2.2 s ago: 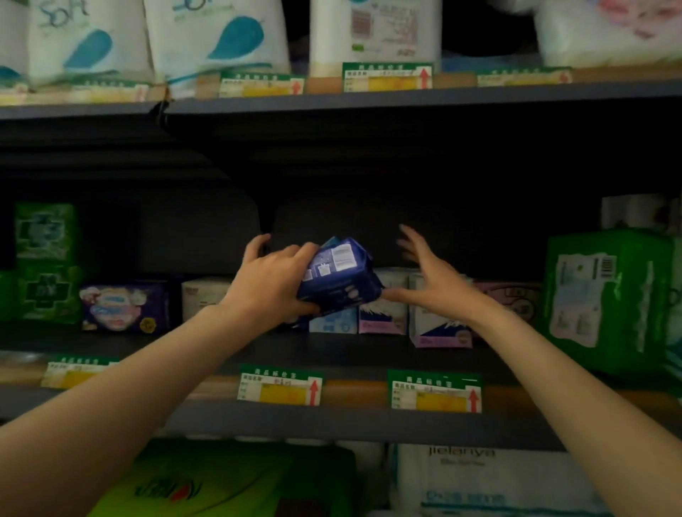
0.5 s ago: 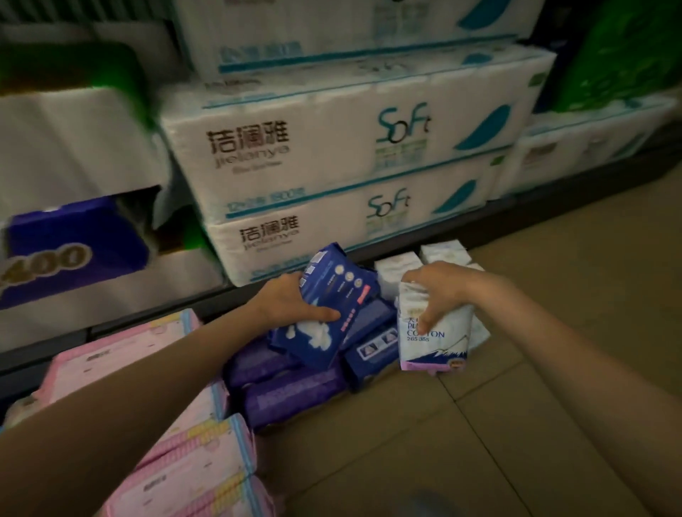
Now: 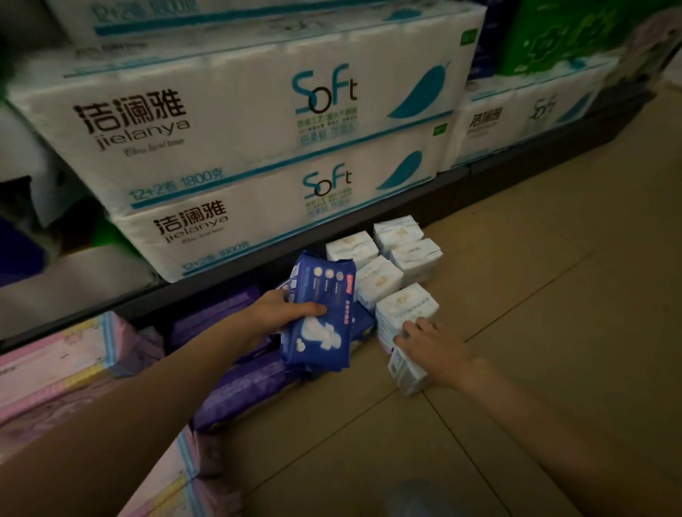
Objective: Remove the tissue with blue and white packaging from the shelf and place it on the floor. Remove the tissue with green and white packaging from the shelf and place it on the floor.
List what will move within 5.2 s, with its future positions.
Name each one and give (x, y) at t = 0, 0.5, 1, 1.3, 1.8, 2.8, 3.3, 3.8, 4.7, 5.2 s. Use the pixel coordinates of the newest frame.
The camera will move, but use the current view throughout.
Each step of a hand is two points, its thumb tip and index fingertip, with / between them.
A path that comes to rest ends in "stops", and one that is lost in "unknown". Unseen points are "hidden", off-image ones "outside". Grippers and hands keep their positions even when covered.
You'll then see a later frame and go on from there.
dark blue tissue pack: (321, 313) (311, 393) (314, 341) (333, 355) (311, 348) (330, 385) hidden hidden hidden hidden
left hand: (325, 313)/(317, 305) (315, 397)/(314, 365) (281, 335)/(292, 308) (288, 351)/(300, 319) (297, 364)/(282, 333) (273, 390)/(287, 351) (90, 105)/(116, 57) unknown
right hand: (416, 375)/(398, 336) (339, 384)/(318, 340) (332, 289)/(325, 295) (321, 346)/(316, 326) (313, 358)/(311, 331) (339, 387)/(331, 352) (190, 78)/(181, 58) outside outside outside

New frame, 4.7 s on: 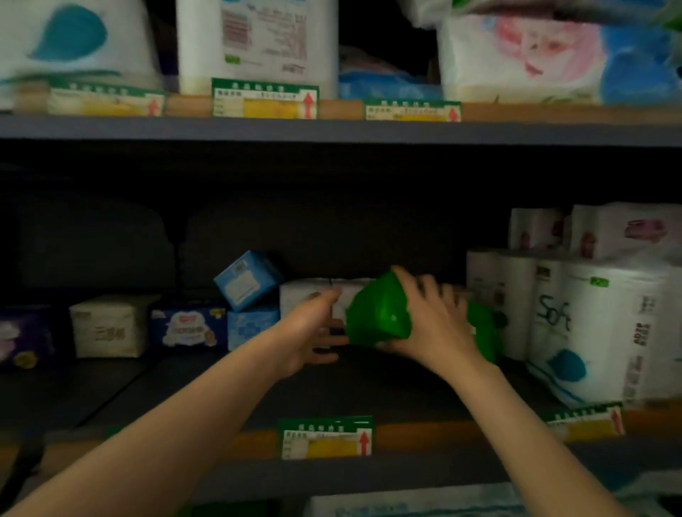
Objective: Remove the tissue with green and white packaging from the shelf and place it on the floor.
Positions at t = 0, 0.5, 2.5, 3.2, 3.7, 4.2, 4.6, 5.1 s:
green tissue pack: (410, 316) (213, 343) outside hidden hidden hidden hidden hidden
white cotton pack with blue stripe: (350, 294) (350, 294) outside outside outside outside outside outside
left hand: (343, 290)/(343, 299) (176, 295)/(159, 293) outside unknown
right hand: (377, 334)/(400, 256) (298, 313)/(298, 277) outside unknown

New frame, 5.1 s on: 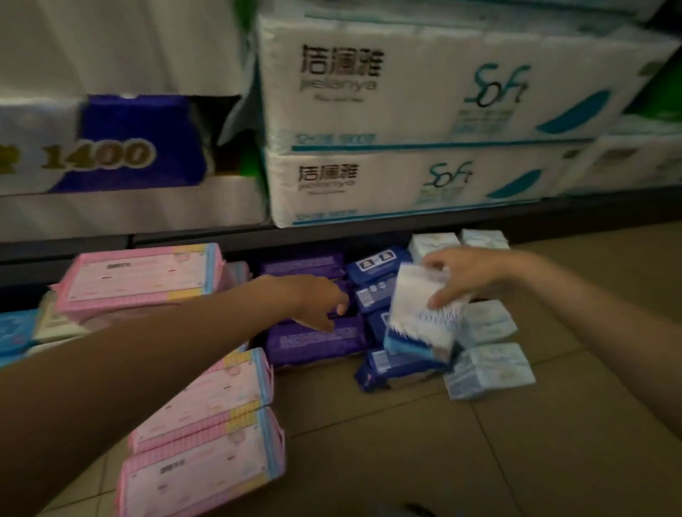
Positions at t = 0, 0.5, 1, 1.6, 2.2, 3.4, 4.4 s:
white cotton pack with blue stripe: (424, 313) (555, 277) (514, 309) hidden hidden hidden hidden
left hand: (334, 322)/(345, 306) (468, 320)/(497, 297) (453, 331)/(478, 310) outside outside outside outside
right hand: (427, 308)/(421, 278) (572, 269)/(564, 238) (522, 303)/(511, 283) (144, 295)/(122, 281) outside outside outside

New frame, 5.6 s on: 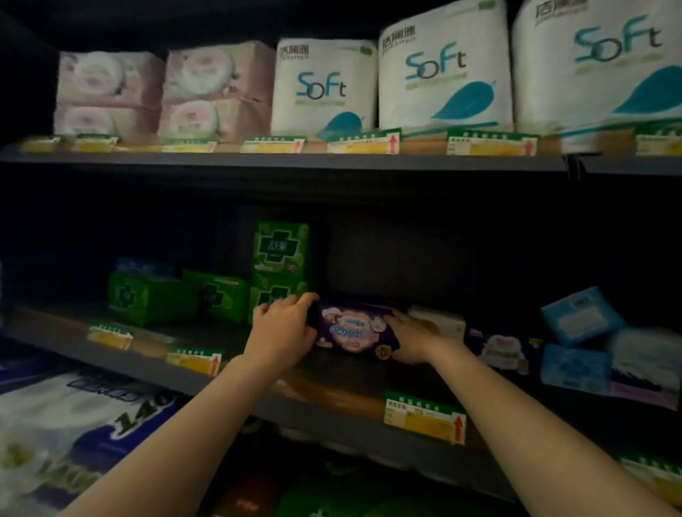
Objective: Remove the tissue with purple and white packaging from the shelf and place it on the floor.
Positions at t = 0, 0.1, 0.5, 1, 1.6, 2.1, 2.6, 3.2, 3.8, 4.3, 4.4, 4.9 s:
purple tissue pack: (357, 330) (359, 331) (363, 330) (357, 350) (361, 353) (362, 353) (362, 354) (320, 241) outside outside outside outside
cream tissue pack: (439, 323) (439, 323) (439, 323) (433, 337) (428, 342) (424, 345) (428, 322) (453, 273) outside outside outside outside
left hand: (312, 318)/(317, 282) (325, 322)/(332, 285) (346, 336)/(348, 280) (363, 349)/(366, 312) (361, 352)/(370, 316) (355, 353)/(369, 316) (359, 354)/(364, 316) (339, 247)/(314, 243) outside outside outside outside
right hand: (381, 352)/(380, 310) (375, 349)/(383, 306) (386, 337)/(385, 317) (442, 346)/(440, 297) (432, 366)/(421, 341) (448, 360)/(399, 317) (434, 351)/(414, 297) (438, 318)/(463, 216) outside outside outside outside

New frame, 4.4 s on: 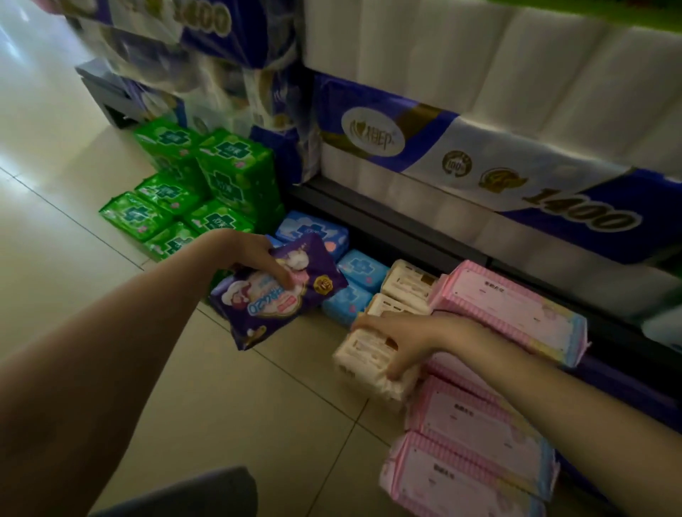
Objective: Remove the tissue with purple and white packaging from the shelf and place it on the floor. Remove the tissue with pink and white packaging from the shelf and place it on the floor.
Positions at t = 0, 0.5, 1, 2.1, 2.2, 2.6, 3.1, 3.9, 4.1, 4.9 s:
purple tissue pack: (278, 290) (303, 306) (370, 233) outside outside outside hidden hidden hidden hidden
left hand: (292, 291)/(276, 274) (310, 306)/(309, 293) (377, 229)/(373, 233) (510, 434)/(520, 437) (503, 429)/(511, 433) (503, 430)/(509, 433) unknown
right hand: (386, 377)/(351, 325) (336, 292)/(348, 256) (376, 239)/(403, 202) outside/(583, 444) outside/(579, 455) outside/(560, 455) unknown

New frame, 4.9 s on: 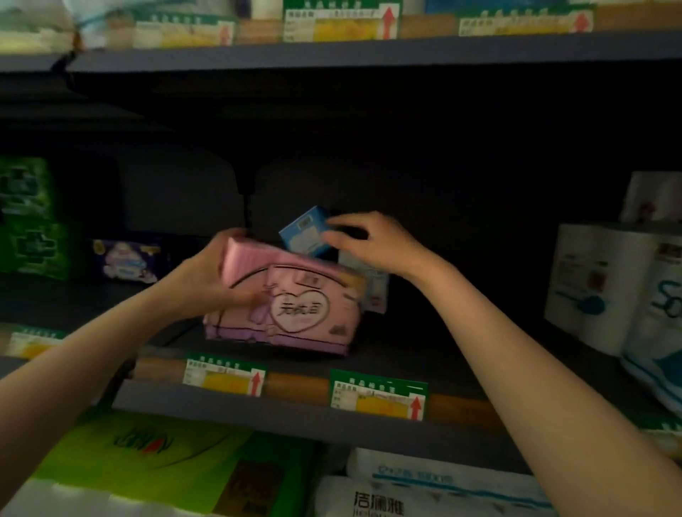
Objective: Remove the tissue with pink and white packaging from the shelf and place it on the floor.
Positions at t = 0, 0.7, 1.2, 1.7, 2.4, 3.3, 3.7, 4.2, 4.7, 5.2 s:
pink tissue pack: (286, 298) (258, 296) (149, 244) outside outside outside stops
white cotton pack with pink stripe: (368, 282) (360, 278) (200, 185) outside outside outside outside outside outside hidden
left hand: (272, 302)/(248, 233) (242, 312)/(212, 267) (97, 237)/(30, 202) outside outside outside outside outside outside outside
right hand: (320, 236)/(322, 214) (358, 282)/(348, 246) (190, 207)/(200, 144) outside outside outside outside outside outside outside

